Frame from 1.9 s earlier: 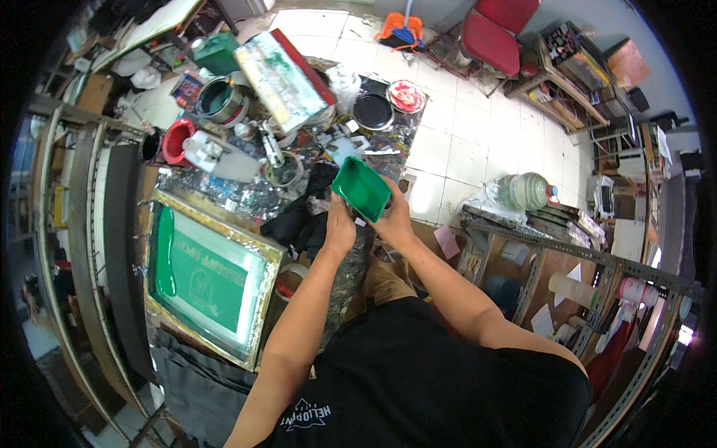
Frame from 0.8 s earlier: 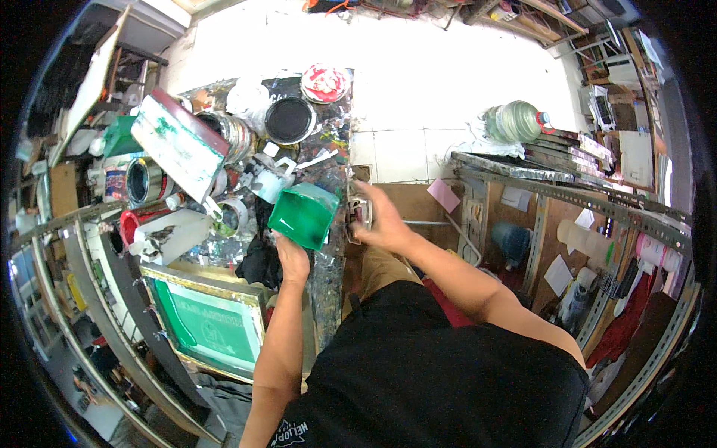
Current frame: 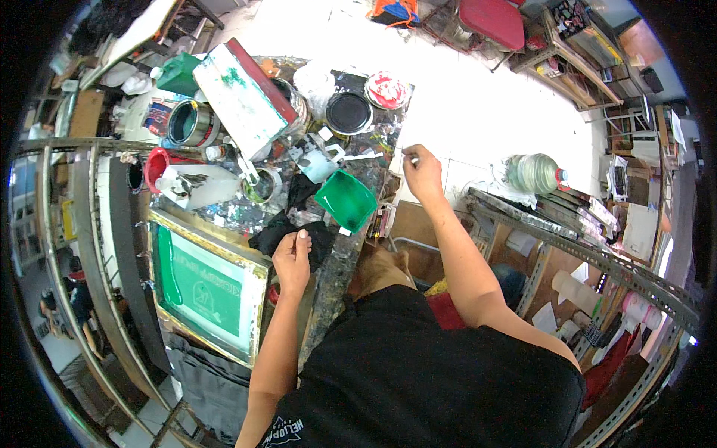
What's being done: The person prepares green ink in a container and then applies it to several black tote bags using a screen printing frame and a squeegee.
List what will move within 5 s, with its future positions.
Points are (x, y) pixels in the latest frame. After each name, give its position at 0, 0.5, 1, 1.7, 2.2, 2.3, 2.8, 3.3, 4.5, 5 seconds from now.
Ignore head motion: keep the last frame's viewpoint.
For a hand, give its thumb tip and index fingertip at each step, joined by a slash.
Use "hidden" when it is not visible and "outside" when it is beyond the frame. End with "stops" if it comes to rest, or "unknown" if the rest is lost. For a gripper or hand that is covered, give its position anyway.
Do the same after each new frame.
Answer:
small beige scraper card: hidden hidden (386, 192) (379, 176) (342, 169) (340, 170) (352, 168) (355, 166) (376, 175) (330, 167)
left hand: (303, 232)/(307, 238) (329, 246)/(329, 252) (325, 246)/(325, 251) (327, 243)/(328, 248) (338, 248)/(338, 250) (338, 248)/(338, 250) (331, 244)/(332, 248) (337, 242)/(337, 236) (336, 254)/(335, 249) (341, 252)/(339, 244)
right hand: (404, 162)/(403, 154) (397, 191)/(396, 189) (394, 196)/(393, 197) (389, 178)/(388, 170) (349, 164)/(340, 162) (346, 164)/(336, 163) (362, 162)/(352, 158) (367, 160)/(358, 154) (403, 173)/(388, 173) (342, 157)/(334, 156)

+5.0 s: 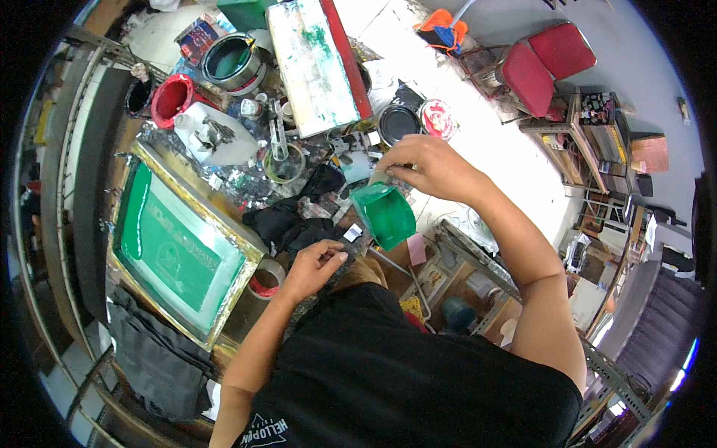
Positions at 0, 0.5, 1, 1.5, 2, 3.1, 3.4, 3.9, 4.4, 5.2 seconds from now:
small beige scraper card: (379, 178) (372, 188) (381, 196) (408, 205) (411, 195) (404, 168) (399, 169) (434, 184) (465, 198) hidden
left hand: (343, 257)/(340, 247) (348, 259)/(345, 249) (342, 261)/(337, 250) (338, 271)/(335, 258) (340, 279)/(337, 269) (319, 278)/(317, 270) (320, 283)/(316, 275) (301, 295)/(300, 290) (277, 319)/(279, 318) (242, 317)/(253, 318)
right hand: (396, 174)/(386, 169) (382, 184)/(376, 183) (391, 188)/(383, 187) (423, 204)/(419, 202) (426, 194)/(419, 192) (403, 176)/(409, 169) (400, 176)/(413, 168) (416, 167)/(423, 163) (459, 193)/(458, 202) (289, 82)/(323, 39)

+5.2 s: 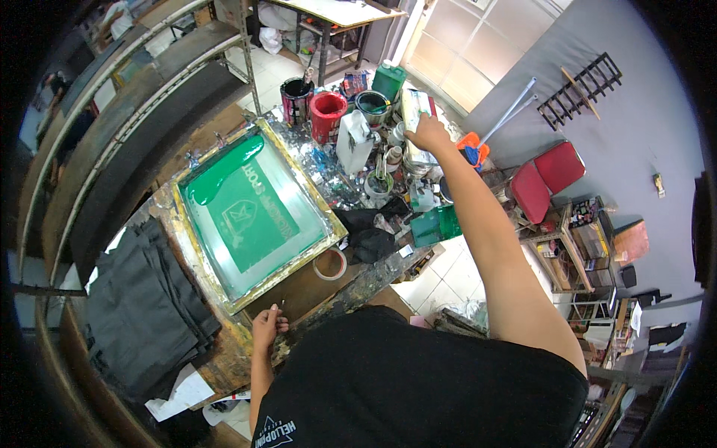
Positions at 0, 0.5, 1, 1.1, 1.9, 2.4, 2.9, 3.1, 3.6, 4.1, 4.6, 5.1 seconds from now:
green plastic ink container: (436, 226) (436, 226) (436, 226) (436, 226) (436, 226) (436, 226) (434, 226) (433, 227) (436, 226) (441, 230) (448, 229) (423, 199)
squeegee with red blade: (420, 125) (420, 117) (408, 83) (323, 140) (277, 265) (286, 259) stops
white plastic jug: (354, 142) (354, 142) (354, 142) (354, 142) (354, 142) (354, 142) (354, 142) (354, 142) (354, 142) (354, 142) (355, 140) (365, 132)
left hand: (274, 304)/(280, 313) (291, 315)/(295, 324) (295, 309)/(297, 319) (297, 308)/(297, 318) (291, 324)/(289, 332) (314, 315)/(307, 323) (343, 292)/(333, 300) (345, 291)/(336, 299) (367, 280)/(360, 285) (359, 205)/(351, 204) (348, 171)/(328, 140) (353, 169)/(335, 141)
right hand: (405, 133)/(426, 119) (403, 121)/(408, 123) (419, 106)/(427, 86) (364, 159)/(358, 132) (289, 284)/(271, 267) (396, 269)/(417, 259) (406, 241)/(430, 234) (407, 241)/(425, 236) (409, 243)/(424, 238) (412, 247)/(421, 244) (418, 255)/(428, 245) (391, 237)/(400, 219)

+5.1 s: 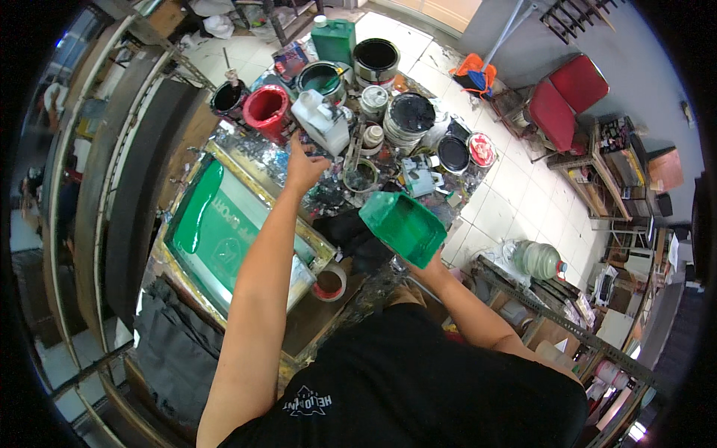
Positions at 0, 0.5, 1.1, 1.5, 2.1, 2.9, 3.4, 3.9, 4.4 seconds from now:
green plastic ink container: (403, 227) (318, 167) (297, 145) (296, 140) (297, 136) stops
squeegee with red blade: (300, 274) (300, 274) (300, 274) (300, 274) (300, 274) (283, 283) (267, 289) (164, 269) (147, 264)
screen printing frame with green mesh: (239, 237) (239, 237) (239, 237) (239, 237) (239, 237) (241, 239) (233, 247) (194, 258) (187, 253)
tape roll with red core: (328, 283) (328, 283) (328, 283) (328, 283) (328, 283) (328, 283) (328, 283) (328, 283) (384, 238)
left hand: (329, 160)/(300, 132) (265, 267)/(257, 251) (270, 304)/(266, 291) (281, 302)/(275, 287) (291, 324)/(285, 309) (243, 337)/(266, 316) (228, 354)/(252, 328) (259, 333)/(239, 303) (383, 265)/(383, 260)
right hand: (389, 241)/(395, 218) (317, 191)/(328, 172) (303, 170)/(321, 150) (301, 166)/(319, 142) (305, 166)/(328, 141) (297, 300)/(275, 293) (276, 300)/(256, 296) (160, 304)/(148, 278) (136, 307)/(139, 266)

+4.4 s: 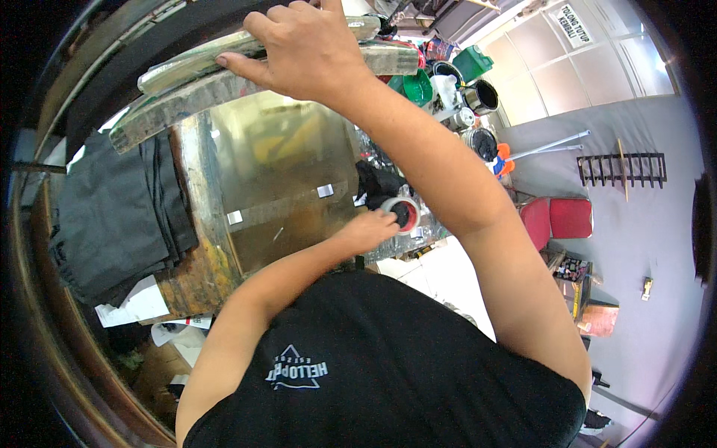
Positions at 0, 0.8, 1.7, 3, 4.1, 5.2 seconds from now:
squeegee with red blade: (252, 48) (230, 48) (283, 28) (253, 63) (245, 73) (176, 86)
screen printing frame with green mesh: (260, 87) (255, 74) (224, 82) (233, 88) (255, 72) (214, 73)
tape roll with red core: (400, 214) (423, 207) stops
crumpled black rag: (379, 184) (379, 184) (379, 184) (379, 184) (379, 184) (408, 205)
left hand: (386, 235)/(388, 231) (292, 336)/(285, 333) (313, 307)/(307, 305) (294, 319)/(291, 322) (274, 308)/(272, 313) (403, 217)/(407, 197)
right hand: (224, 57)/(262, 37) (238, 57)/(267, 30) (276, 31)/(316, 2) (263, 72)/(287, 30) (231, 90)/(255, 46) (211, 77)/(262, 37)

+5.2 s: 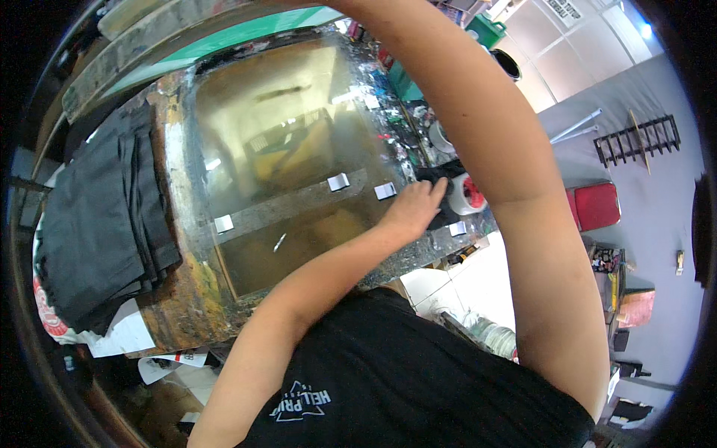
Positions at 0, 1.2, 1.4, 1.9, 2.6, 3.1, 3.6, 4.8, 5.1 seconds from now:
squeegee with red blade: (140, 11) outside outside outside outside outside (154, 21) outside outside
screen printing frame with green mesh: (196, 43) (223, 26) (226, 19) (220, 26) (252, 20) (237, 24) (221, 35) (231, 26) (237, 32)
black tote bag: (103, 222) (88, 238) (88, 235) (137, 194) (267, 129) (273, 128) stops
left hand: (436, 212)/(438, 186) (138, 228)/(127, 232) (130, 227)/(128, 231) (207, 164)/(208, 161) (332, 173)/(314, 146) (341, 207)/(310, 161) (350, 214)/(319, 165) (305, 206)/(274, 168) (227, 174)/(185, 151)

